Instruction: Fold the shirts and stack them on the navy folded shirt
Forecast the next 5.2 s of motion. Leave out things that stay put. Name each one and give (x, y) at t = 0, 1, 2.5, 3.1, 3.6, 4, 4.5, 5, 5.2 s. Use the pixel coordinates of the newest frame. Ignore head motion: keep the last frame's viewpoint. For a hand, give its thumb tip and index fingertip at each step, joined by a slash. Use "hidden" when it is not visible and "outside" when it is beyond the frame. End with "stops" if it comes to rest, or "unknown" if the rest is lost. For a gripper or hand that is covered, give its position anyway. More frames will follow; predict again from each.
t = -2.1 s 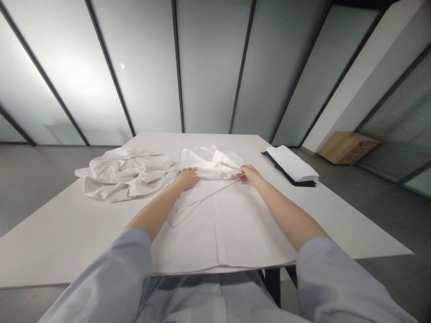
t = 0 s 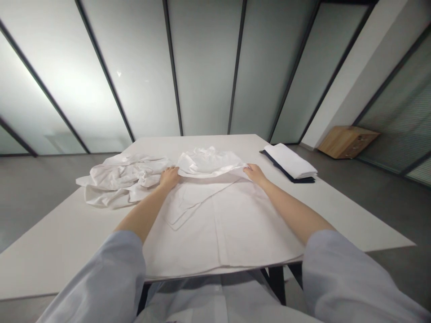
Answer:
white button-up shirt: (215, 202) (217, 204) (216, 217) (215, 216) (216, 216) (217, 212) (220, 206) (222, 212) (221, 213)
left hand: (175, 175)/(179, 170) (214, 190)/(210, 190) (189, 174)/(192, 167) (185, 165)/(186, 162) unknown
right hand: (243, 170)/(242, 173) (243, 176)/(244, 181) (231, 176)/(236, 177) (230, 174)/(232, 175) (231, 176)/(232, 171) (234, 174)/(235, 169) (239, 171)/(242, 169) (237, 176)/(237, 172) (234, 176)/(236, 174)

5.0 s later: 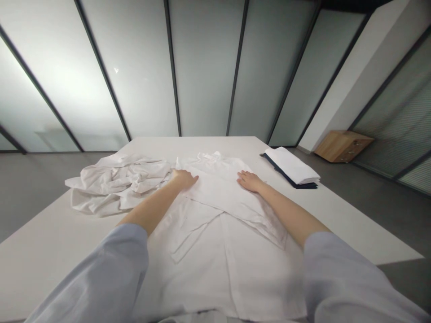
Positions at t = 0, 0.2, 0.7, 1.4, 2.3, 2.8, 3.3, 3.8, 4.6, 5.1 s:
white button-up shirt: (221, 217) (220, 218) (219, 224) (216, 231) (215, 230) (216, 229) (217, 230) (217, 217) (213, 188) (213, 182)
left hand: (198, 177)/(190, 176) (200, 175)/(194, 170) (199, 182)/(194, 175) (196, 174)/(194, 165) unknown
right hand: (238, 180)/(237, 175) (234, 180)/(236, 177) (232, 182)/(234, 176) (225, 170)/(223, 169) (224, 167)/(222, 166) (223, 166)/(221, 163) (220, 177)/(224, 170) (214, 181)/(218, 174) (214, 180)/(220, 173) (217, 177)/(222, 173)

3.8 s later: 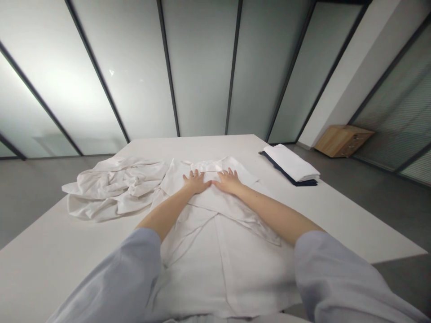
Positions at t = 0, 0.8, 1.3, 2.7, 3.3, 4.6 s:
white button-up shirt: (217, 218) (212, 188) (212, 182) (212, 181) (212, 175) (213, 168)
left hand: (212, 182)/(203, 173) (209, 178)/(202, 172) (207, 186)/(200, 178) (205, 189)/(198, 189) (210, 193)/(206, 184) (174, 189)/(180, 189)
right hand: (213, 181)/(217, 174) (213, 181)/(219, 173) (216, 178)/(220, 173) (221, 188)/(223, 190) (221, 188)/(219, 183) (259, 191)/(250, 189)

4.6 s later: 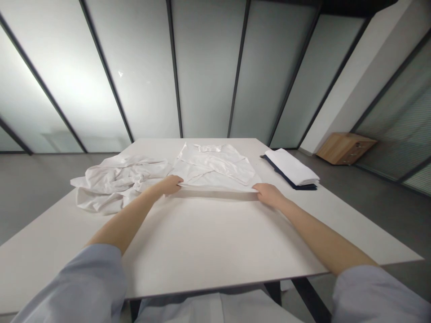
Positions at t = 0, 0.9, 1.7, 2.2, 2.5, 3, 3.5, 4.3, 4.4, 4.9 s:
white button-up shirt: (215, 169) (216, 178) (217, 188) (217, 193) (217, 187) (217, 190) (215, 189) (214, 183) (215, 180) (215, 180)
left hand: (176, 187)/(182, 187) (187, 180)/(187, 181) (188, 177)/(187, 176) unknown
right hand: (259, 193)/(251, 191) (246, 182)/(243, 181) (248, 178)/(245, 179) (257, 169)/(255, 170) (251, 162)/(249, 162) (239, 165)/(243, 160) (231, 174)/(235, 171) (225, 175)/(224, 171) (219, 176)/(219, 175) (217, 184)/(220, 179)

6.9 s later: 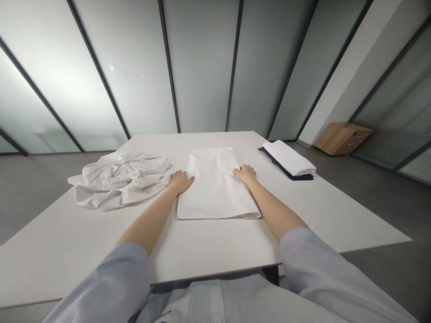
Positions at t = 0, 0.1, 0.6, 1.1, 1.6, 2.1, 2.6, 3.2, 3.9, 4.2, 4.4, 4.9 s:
white button-up shirt: (215, 182) (215, 182) (214, 182) (216, 182) (213, 187) (212, 188) (210, 188) (207, 185) (205, 160) (208, 136) (207, 168) (208, 167)
right hand: (236, 170)/(239, 170) (234, 170)/(237, 169) (234, 169)/(237, 164) (234, 169)/(235, 164) (233, 172)/(230, 163) (235, 171)/(230, 167) (234, 173)/(228, 167) (232, 171)/(228, 167) (235, 136)/(234, 136) (237, 147)/(233, 140) (233, 178)/(227, 171) (232, 183)/(226, 172)

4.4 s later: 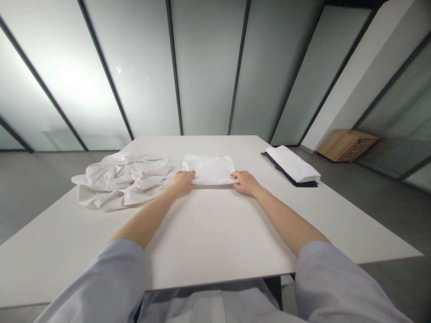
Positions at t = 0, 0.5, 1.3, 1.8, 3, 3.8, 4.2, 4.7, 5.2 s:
white button-up shirt: (210, 170) (211, 170) (211, 171) (209, 173) (215, 182) stops
left hand: (190, 182)/(195, 177) (185, 186)/(191, 176) (187, 178)/(189, 175) (184, 172)/(182, 172) (185, 180)/(192, 178) (183, 172)/(178, 173) (187, 176)/(187, 176) (198, 189)/(194, 178) (187, 177)/(186, 169)
right hand: (236, 181)/(230, 175) (235, 187)/(229, 176) (234, 181)/(231, 178) (236, 173)/(234, 175) (245, 173)/(238, 172) (245, 173)/(238, 172) (245, 173)/(239, 172) (245, 174)/(245, 170) (233, 179)/(237, 177)

